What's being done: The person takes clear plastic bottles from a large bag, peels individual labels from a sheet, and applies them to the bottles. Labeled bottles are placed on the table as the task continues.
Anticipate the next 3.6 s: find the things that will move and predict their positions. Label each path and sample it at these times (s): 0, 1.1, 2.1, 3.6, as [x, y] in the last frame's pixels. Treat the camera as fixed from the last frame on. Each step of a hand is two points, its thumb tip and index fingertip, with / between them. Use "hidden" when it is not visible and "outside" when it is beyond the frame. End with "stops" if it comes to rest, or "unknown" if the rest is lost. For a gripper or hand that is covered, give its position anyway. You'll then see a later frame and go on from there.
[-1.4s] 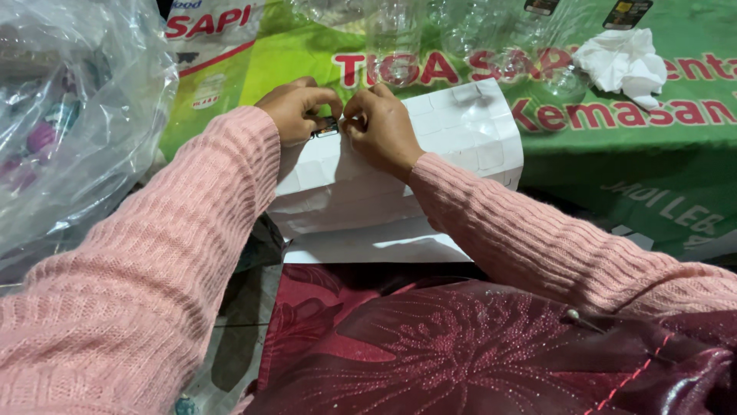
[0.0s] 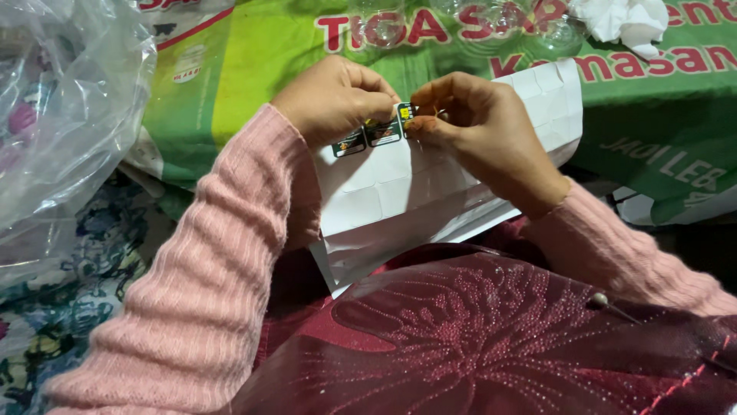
white label backing sheet: [432, 171] [437, 172] [422, 183] [432, 162]
left hand: [392, 111]/[397, 116] [414, 110]/[417, 121] [400, 98]/[397, 88] [418, 89]/[407, 89]
right hand: [413, 124]/[411, 103] [432, 126]/[429, 105] [453, 115]/[433, 114] [449, 124]/[425, 107]

